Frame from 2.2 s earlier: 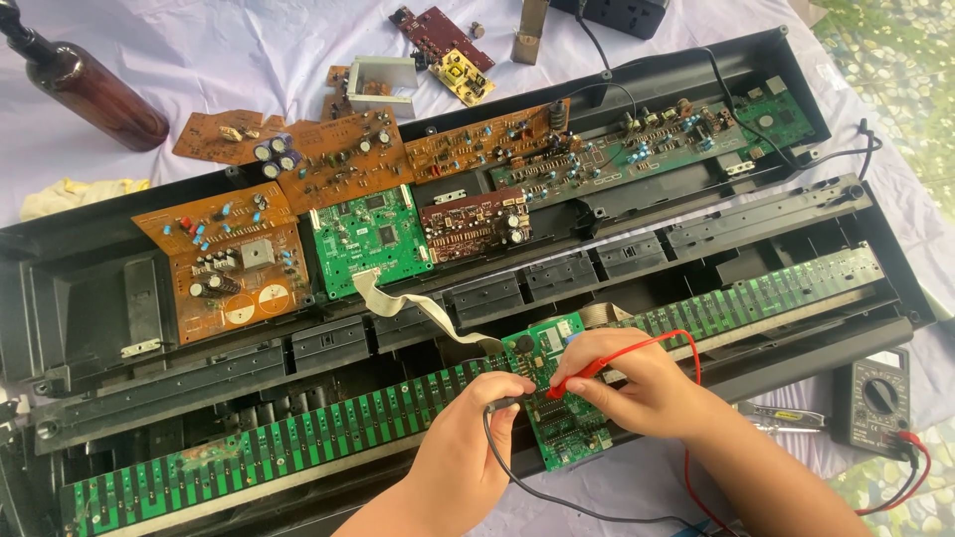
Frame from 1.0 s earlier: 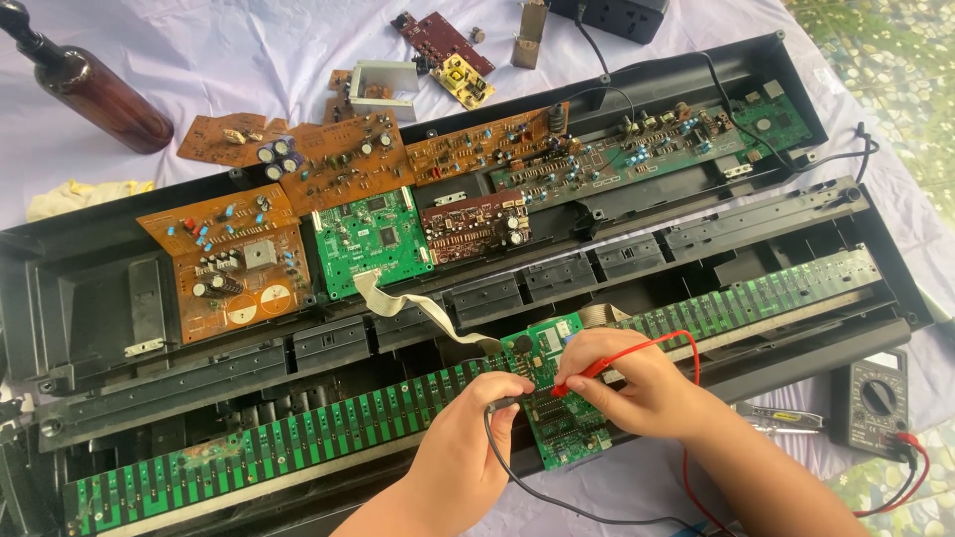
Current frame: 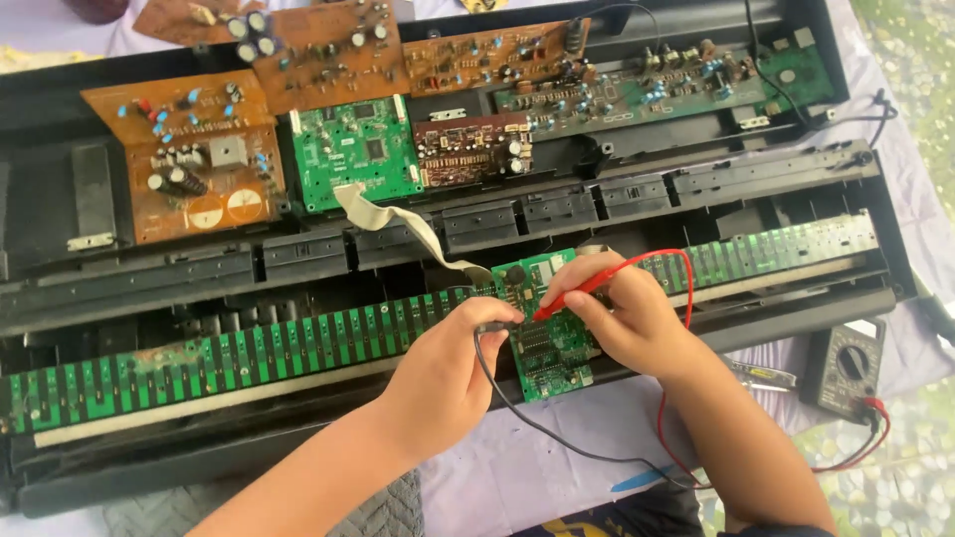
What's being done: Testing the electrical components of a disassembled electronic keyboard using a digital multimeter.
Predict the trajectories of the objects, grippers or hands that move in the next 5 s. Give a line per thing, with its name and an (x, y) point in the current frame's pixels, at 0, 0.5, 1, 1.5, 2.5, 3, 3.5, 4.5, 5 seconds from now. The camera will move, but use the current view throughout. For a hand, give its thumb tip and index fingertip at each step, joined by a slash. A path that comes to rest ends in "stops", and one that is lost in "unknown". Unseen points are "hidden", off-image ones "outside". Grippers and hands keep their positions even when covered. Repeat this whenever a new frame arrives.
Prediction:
red multimeter probe: (571, 294) (565, 306) (567, 306) (579, 283) (565, 314) (587, 287) (576, 323) (574, 332) (590, 302)
left hand: (500, 340)/(510, 315) (484, 331)/(496, 321) (485, 347)/(496, 314) (489, 343)/(502, 316) (489, 343)/(496, 315) (485, 347)/(498, 317) stops
right hand: (570, 298)/(560, 291) (557, 306)/(551, 305) (561, 319)/(562, 306) (576, 281)/(574, 279) (560, 331)/(562, 320) (572, 298)/(568, 297) (560, 339)/(559, 336) (556, 351)/(557, 346) (570, 313)/(562, 315)

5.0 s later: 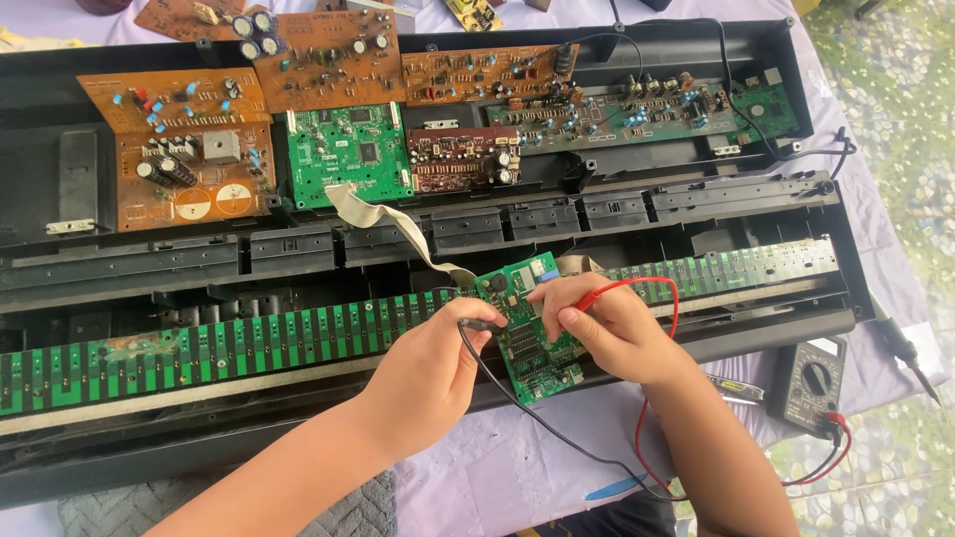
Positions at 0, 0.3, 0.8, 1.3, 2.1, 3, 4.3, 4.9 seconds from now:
red multimeter probe: (582, 304) (567, 330) (582, 305) (570, 312) (593, 303) (567, 358) (587, 355) (591, 353)
right hand: (561, 314)/(554, 316) (550, 344)/(545, 348) (562, 315)/(551, 316) (558, 315)/(543, 312) (568, 311)/(564, 317) (530, 343)/(536, 342) (559, 353)/(542, 339) (556, 351)/(541, 339)

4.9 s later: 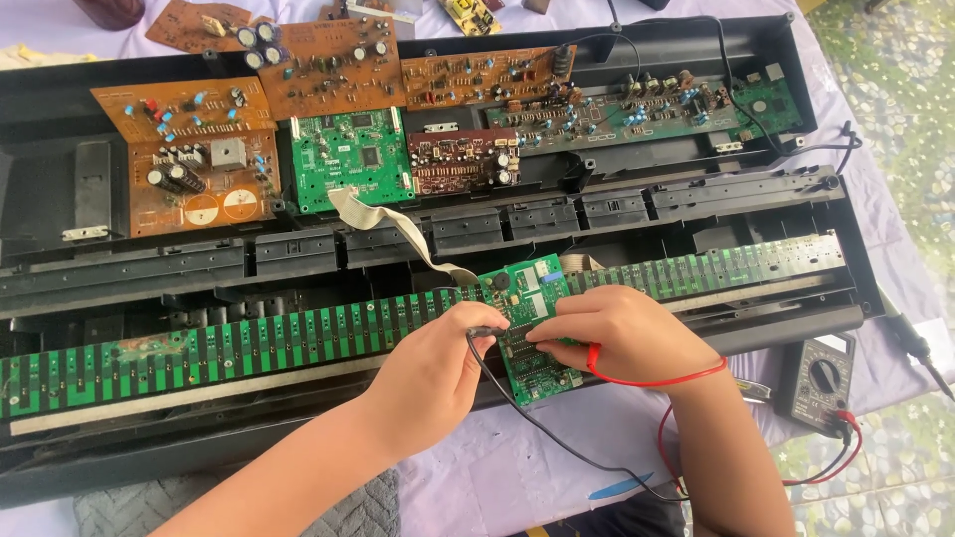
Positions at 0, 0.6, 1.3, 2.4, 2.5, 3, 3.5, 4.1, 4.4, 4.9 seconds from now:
red multimeter probe: (588, 354) (582, 355) (623, 347) (577, 358) (579, 354) (602, 333) (582, 351) (597, 338) (615, 333) (601, 357)
black multimeter probe: (486, 331) (486, 334) (489, 336) (490, 336) (489, 336) (490, 341) (514, 363) (505, 363) (506, 361) (506, 353)
left hand: (481, 350)/(496, 321) (483, 352)/(498, 322) (485, 351)/(501, 324) (487, 353)/(500, 324) (490, 352)/(500, 324) (486, 353)/(501, 328) (513, 374)/(520, 353) (504, 369)/(516, 353) stops
right hand: (553, 352)/(538, 340) (545, 351)/(544, 337) (635, 322)/(587, 327) (522, 366)/(555, 362) (530, 348)/(561, 358) (567, 308)/(595, 337) (534, 375)/(568, 362) (551, 320)/(589, 346) (573, 310)/(605, 346) (545, 366)/(584, 369)

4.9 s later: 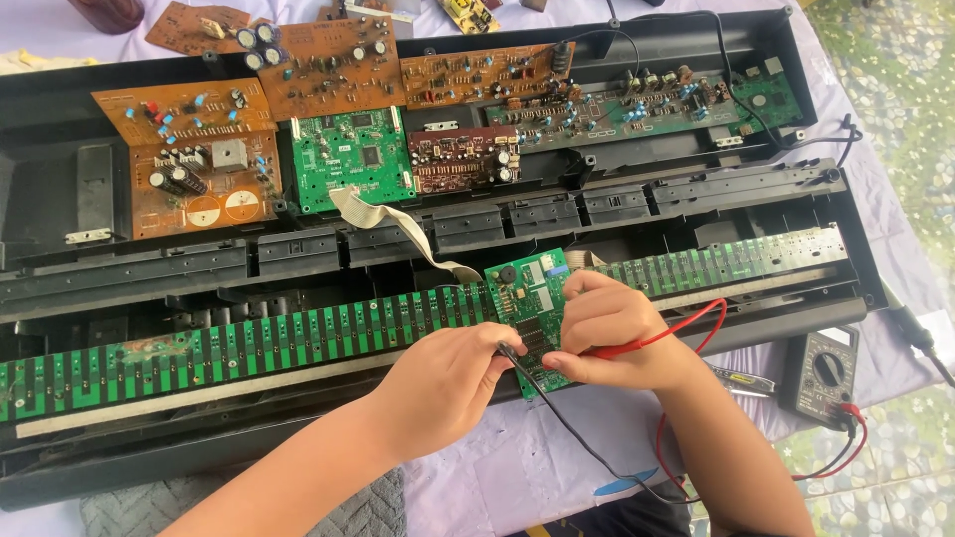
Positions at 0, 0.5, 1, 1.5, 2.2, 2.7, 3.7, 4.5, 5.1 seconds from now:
red multimeter probe: (603, 354) (600, 351) (604, 351) (597, 357) (600, 353) (598, 353) (590, 366) (620, 302) (614, 301)
black multimeter probe: (507, 351) (505, 351) (506, 349) (506, 350) (524, 368) (518, 378) (536, 353) (585, 306) (579, 305)
left hand: (507, 365)/(517, 343) (505, 363)/(512, 345) (506, 363)/(513, 343) (509, 363)/(513, 343) (522, 388)/(521, 367) (519, 399)/(524, 371) (524, 381)/(529, 360) (517, 388)/(500, 382) (531, 425)/(468, 408)
right hand: (547, 363)/(586, 366) (547, 358)/(584, 363) (552, 362)/(594, 364) (542, 373)/(582, 375) (538, 372)/(578, 368) (541, 366)/(578, 371) (532, 402)/(536, 351) (598, 281)/(586, 288) (592, 279)/(581, 287)

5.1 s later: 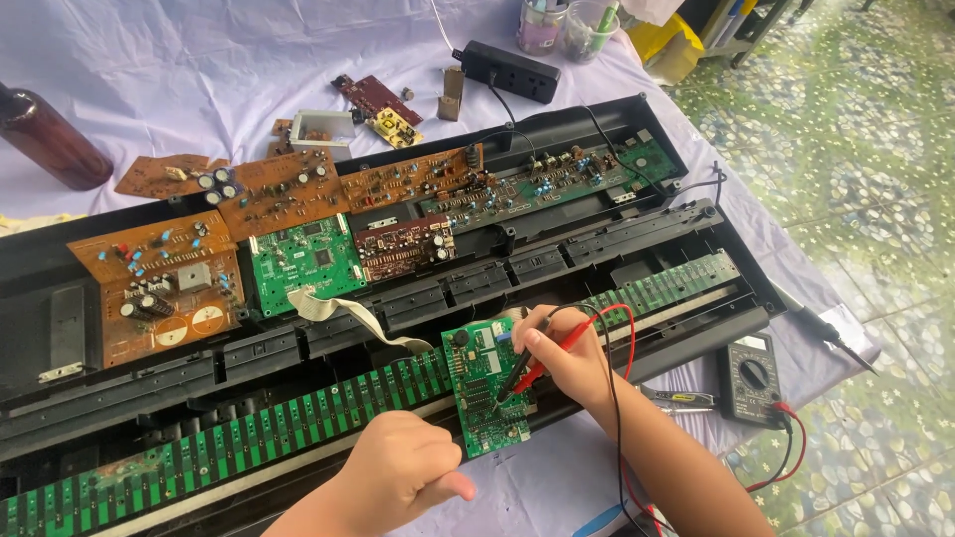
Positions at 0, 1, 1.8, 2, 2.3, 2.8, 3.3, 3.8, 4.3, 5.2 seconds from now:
red multimeter probe: (551, 357) (551, 364) (566, 370) (580, 360) (582, 353) (589, 391) (586, 445) (562, 442) (566, 434) (559, 429)
black multimeter probe: (521, 365) (522, 367) (540, 370) (556, 356) (555, 350) (546, 379) (485, 394) (488, 398) (491, 393) (487, 390)
left hand: (482, 489)/(425, 483) (494, 485)/(443, 474) (473, 483)/(432, 475) (442, 441)/(453, 436) (458, 442)/(449, 446) (533, 404)/(530, 365) (499, 403)/(504, 385) (495, 408)/(503, 386) (493, 409)/(502, 381) (493, 403)/(498, 377)
right hand: (527, 340)/(520, 349) (524, 352)/(545, 369) (548, 355)/(540, 362) (568, 340)/(561, 347) (569, 331)/(561, 337) (533, 384)/(533, 380) (574, 460)/(566, 453) (533, 435)/(541, 438) (549, 417)/(550, 434) (544, 422)/(547, 427)

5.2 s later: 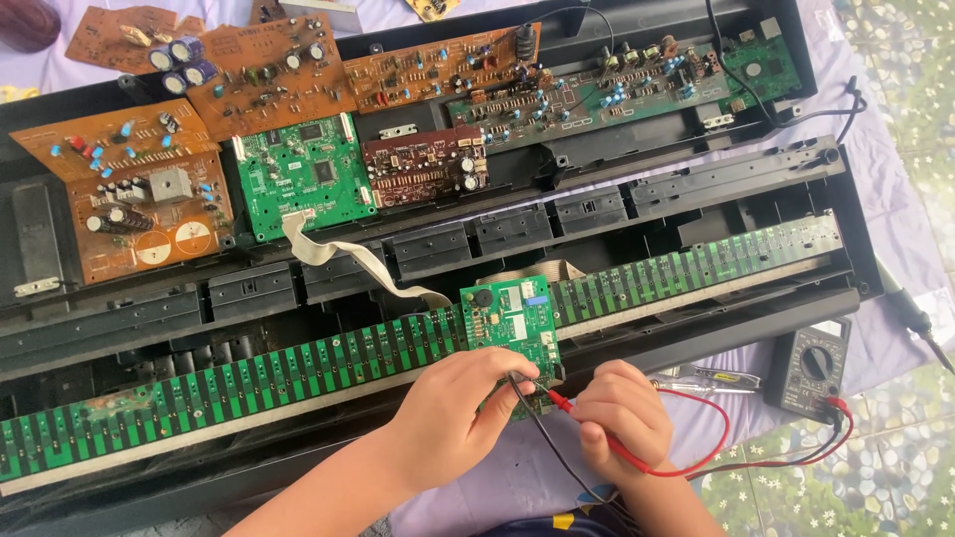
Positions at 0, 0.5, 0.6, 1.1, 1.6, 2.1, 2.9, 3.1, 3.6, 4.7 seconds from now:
red multimeter probe: (589, 425) (608, 414) (617, 418) (617, 408) (617, 396) (616, 397) (622, 279) (600, 303) (590, 319) (557, 352)
black multimeter probe: (516, 380) (512, 375) (513, 382) (513, 398) (512, 391) (511, 391) (454, 335) (449, 349) (441, 339) (430, 324)
left hand: (522, 392)/(532, 372) (522, 391)/(532, 370) (527, 391)/(532, 370) (521, 402)/(552, 387) (533, 394)/(544, 376) (532, 392)/(543, 374) (472, 341)/(478, 328) (473, 353)/(478, 335) (467, 345)/(471, 327) (445, 332)/(448, 323)
right hand: (574, 419)/(574, 417) (609, 385)/(595, 409) (626, 388)/(607, 409) (625, 383)/(607, 402) (616, 372)/(605, 388) (618, 368)/(603, 391) (625, 265)/(609, 275) (588, 287)/(584, 295) (571, 304)/(572, 314) (532, 345)/(539, 344)

